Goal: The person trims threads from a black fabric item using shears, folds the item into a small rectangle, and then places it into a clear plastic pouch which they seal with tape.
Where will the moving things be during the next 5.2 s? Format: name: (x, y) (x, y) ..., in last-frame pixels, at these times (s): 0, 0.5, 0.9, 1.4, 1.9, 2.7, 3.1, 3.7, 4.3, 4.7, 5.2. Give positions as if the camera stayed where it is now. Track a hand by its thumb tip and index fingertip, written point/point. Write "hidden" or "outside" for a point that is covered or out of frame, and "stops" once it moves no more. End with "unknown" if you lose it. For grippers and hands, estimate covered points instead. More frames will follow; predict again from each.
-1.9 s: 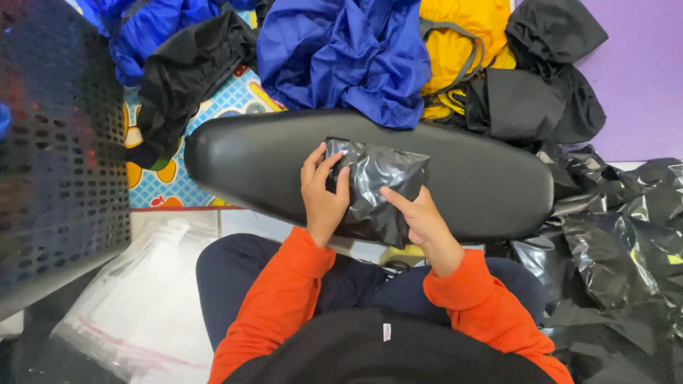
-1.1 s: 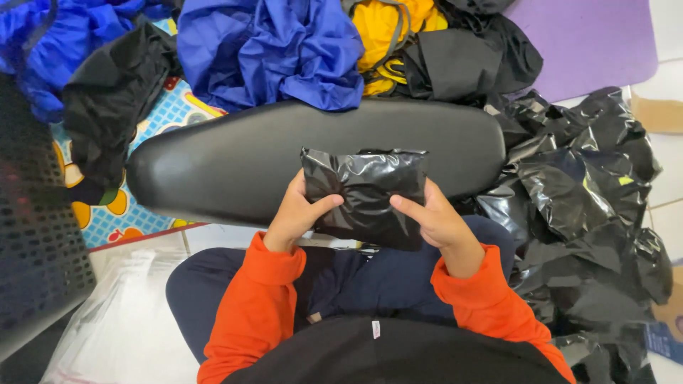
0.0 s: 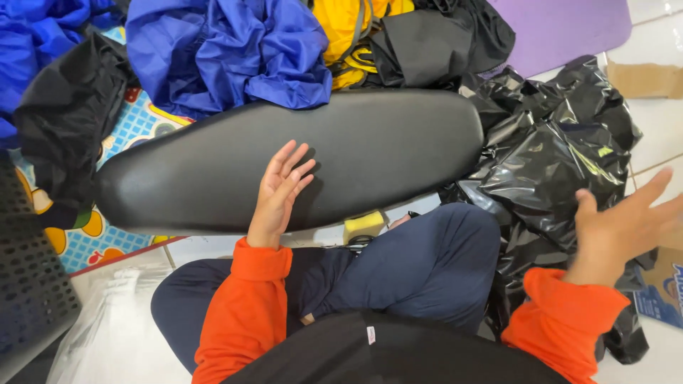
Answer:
black elastic-edged fabric cover: (420, 48) (420, 48) (380, 43) (299, 161) (292, 169) (307, 162) (315, 174) (320, 158) (271, 160) (289, 163) (291, 160)
left hand: (297, 175)/(294, 145) (277, 170)/(280, 139) (255, 175)/(270, 141) (277, 176)/(239, 138) (286, 182)/(242, 135) (283, 172)/(257, 145) (282, 179)/(258, 152) (320, 188)/(301, 160) (108, 193)/(138, 168) (123, 194)/(66, 238) (277, 137)/(265, 130)
right hand: (588, 194)/(667, 173) (408, 86)/(422, 75) (422, 98)/(414, 65) (310, 213)/(330, 157) (334, 159)/(352, 107) (306, 158)/(317, 123) (331, 163)/(300, 136) (383, 107)/(391, 79) (352, 169)/(355, 102) (355, 165)/(357, 102) (318, 172)/(308, 150)

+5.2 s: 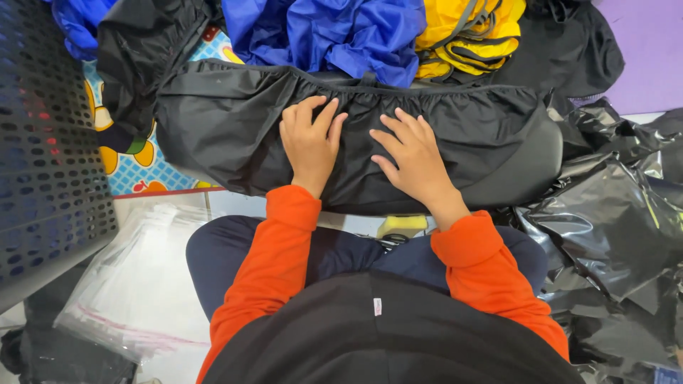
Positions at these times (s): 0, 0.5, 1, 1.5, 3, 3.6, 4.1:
black elastic-edged fabric cover: (352, 139) (354, 140) (352, 140) (360, 149) (354, 174) (353, 165) (352, 167)
black-handled scissors: (393, 241) (393, 241) (393, 241) (393, 241) hidden (412, 151) (433, 97)
left hand: (347, 111)/(337, 100) (282, 122)/(289, 127) (342, 117)/(345, 98) (337, 158)/(316, 155) (345, 133)/(358, 119) (371, 120)/(374, 113) (367, 130)/(376, 116)
right hand: (374, 157)/(372, 132) (419, 117)/(418, 107) (384, 140)/(379, 117) (408, 126)/(404, 110) (366, 235)/(367, 242) (418, 147)/(417, 133) (441, 92)/(434, 80)

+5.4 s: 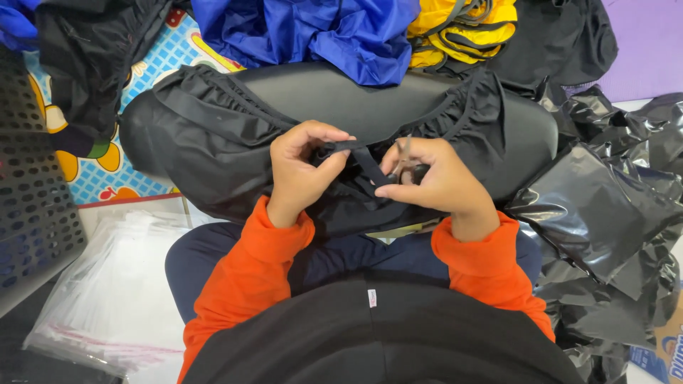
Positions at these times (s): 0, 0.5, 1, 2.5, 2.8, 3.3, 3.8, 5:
black-handled scissors: (406, 163) (394, 151) (445, 125) (393, 174) (395, 176) (392, 179) (392, 184) (393, 187)
left hand: (352, 150)/(351, 136) (366, 167)/(358, 135) (364, 177)/(354, 146) (359, 165)/(361, 158) (359, 169)/(360, 160) (360, 170)/(362, 162) (363, 178)/(365, 170) (367, 186)/(369, 178)
right hand: (385, 190)/(388, 171) (374, 165)/(374, 161) (446, 132)/(430, 92) (405, 179)/(400, 162) (409, 179)/(397, 162) (403, 178)/(395, 165) (395, 184)/(398, 172) (389, 189)/(396, 178)

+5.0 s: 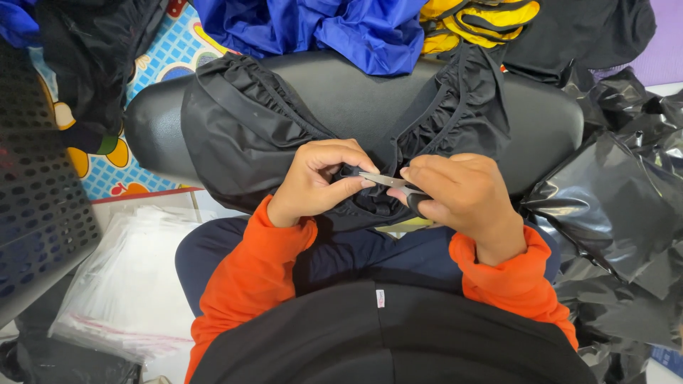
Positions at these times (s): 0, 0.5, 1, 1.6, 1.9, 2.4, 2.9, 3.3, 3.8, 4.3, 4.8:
black elastic-edged fabric cover: (347, 173) (347, 177) (354, 175) (357, 182) (365, 169) (411, 195) (451, 261) (441, 272) (424, 213) (420, 193) (401, 169)
black-handled scissors: (399, 185) (405, 164) (456, 135) (382, 134) (438, 120) (604, 139) (619, 225) (546, 256) (594, 185) (440, 197) (632, 229)
left hand: (373, 182)/(375, 174) (353, 138)/(331, 109) (266, 112)/(257, 116) (298, 125)/(300, 99) (308, 110)/(299, 107) (314, 146)/(288, 159) (327, 309)/(333, 296) (404, 282)/(373, 267) (322, 216)/(324, 223) (351, 199)/(390, 182) (261, 229)/(280, 197)
right hand: (396, 185)/(403, 173) (403, 167)/(397, 154) (444, 155)/(451, 144) (377, 148)/(382, 120) (417, 139)/(421, 120) (557, 161)/(575, 142) (536, 244)/(573, 211) (476, 266)/(496, 227) (528, 201)/(551, 173) (388, 206)/(417, 144) (575, 208)/(575, 248)

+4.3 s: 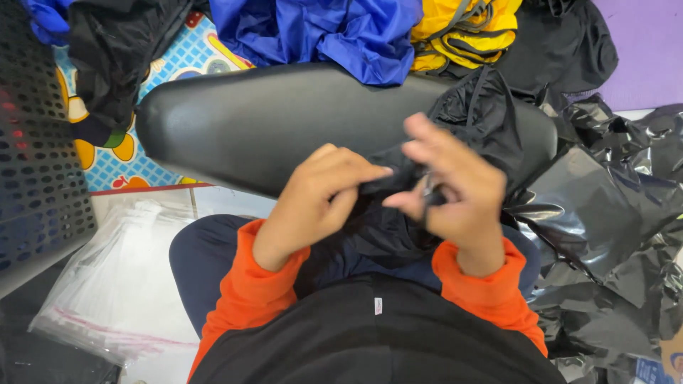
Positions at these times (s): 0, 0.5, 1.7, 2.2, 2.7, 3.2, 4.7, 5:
black elastic-edged fabric cover: (411, 187) (395, 165) (360, 181) (367, 188) (352, 166) (365, 152) (346, 166) (346, 165)
black-handled scissors: (429, 192) (594, 222) (470, 171) (530, 146) (656, 257) (580, 130) (427, 234) (420, 226)
left hand: (351, 192)/(385, 176) (272, 212)/(291, 183) (354, 207)/(357, 182) (309, 191)/(328, 165) (260, 235)/(271, 197) (304, 154)/(310, 172) (367, 199)/(352, 214) (370, 191)/(357, 218)
right hand: (383, 201)/(409, 145) (547, 207)/(546, 238) (432, 178)/(453, 148) (497, 157)/(521, 137) (656, 260)/(668, 233) (555, 120)/(579, 111) (440, 268)/(424, 252) (445, 255)/(411, 252)

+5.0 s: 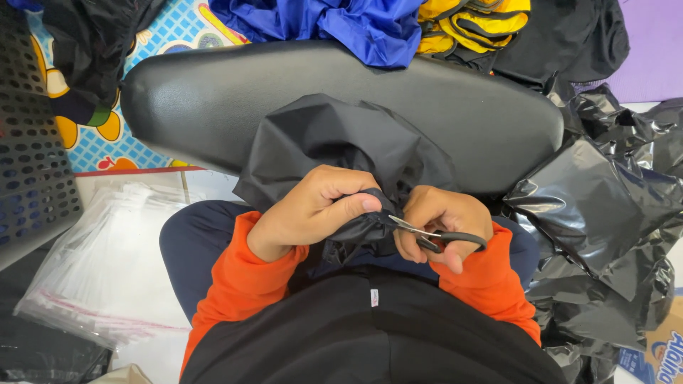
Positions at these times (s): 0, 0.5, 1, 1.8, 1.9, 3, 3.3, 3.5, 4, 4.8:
black elastic-edged fabric cover: (352, 165) (348, 164) (346, 164) (344, 165) (344, 167) (373, 175) (378, 170) (379, 153) (394, 168) (398, 179)
black-handled scissors: (429, 235) (420, 236) (414, 236) (508, 193) (482, 187) (532, 172) (538, 156) (591, 142) (524, 177) (549, 150)
left hand: (377, 195)/(361, 224) (376, 194)/(356, 225) (374, 194)/(354, 224) (362, 189)/(349, 217) (364, 192)/(352, 219) (280, 171)/(285, 185) (296, 161)/(310, 164) (355, 184)/(363, 180) (303, 189)/(317, 157) (305, 193)/(319, 191)
right hand: (457, 271)/(416, 259) (442, 272)/(412, 256) (430, 274)/(415, 257) (478, 262)/(462, 221) (429, 223)/(444, 194) (520, 199)/(519, 181) (523, 172)/(523, 159) (556, 122)/(577, 129) (486, 194)/(505, 166) (525, 162)/(530, 143)

